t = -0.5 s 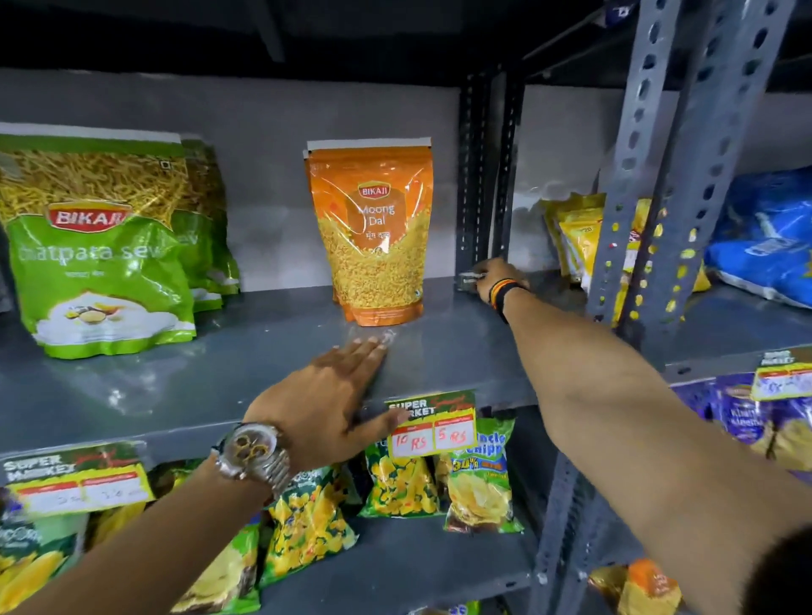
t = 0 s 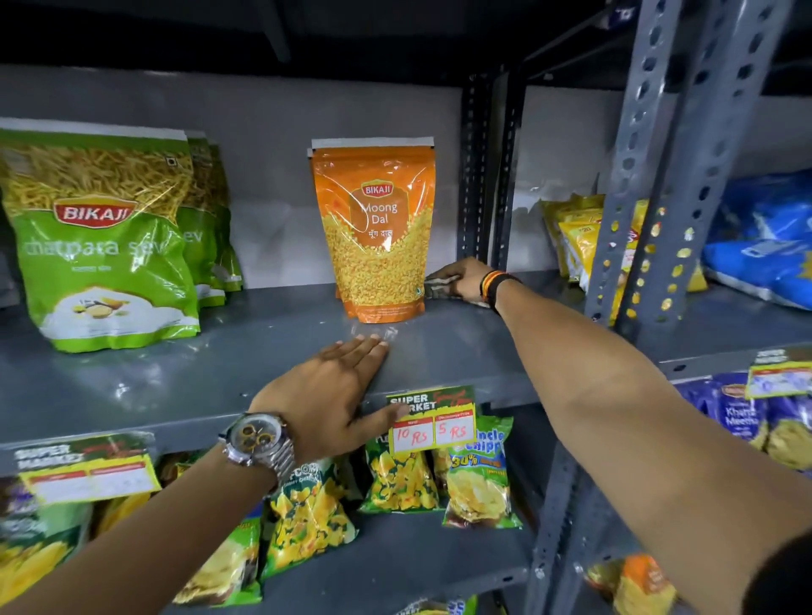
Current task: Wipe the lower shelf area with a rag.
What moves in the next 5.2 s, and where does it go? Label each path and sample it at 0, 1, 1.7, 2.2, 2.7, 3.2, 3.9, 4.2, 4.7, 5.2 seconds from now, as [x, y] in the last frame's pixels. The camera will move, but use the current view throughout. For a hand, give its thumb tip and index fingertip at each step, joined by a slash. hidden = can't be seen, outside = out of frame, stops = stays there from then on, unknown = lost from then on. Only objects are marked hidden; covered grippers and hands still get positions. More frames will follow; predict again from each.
grey striped rag: [440, 288] [402, 363] [427, 304] [377, 319] [399, 329] [414, 324] [281, 340] [124, 441] [365, 558] [358, 566]
left hand: [405, 404]/[389, 334] [288, 426]/[288, 350] [289, 428]/[292, 349] [287, 429]/[289, 352] [287, 430]/[288, 354] [247, 431]/[258, 351] [99, 447]/[114, 378] [86, 448]/[109, 379] outside/[235, 581] [320, 609]/[311, 561]
right hand: [452, 292]/[436, 282] [430, 364]/[400, 346] [441, 306]/[424, 293] [388, 321]/[366, 309] [415, 336]/[389, 320] [429, 330]/[402, 313] [297, 338]/[276, 329] [157, 431]/[116, 412] [380, 558]/[354, 542] [373, 601]/[371, 550]

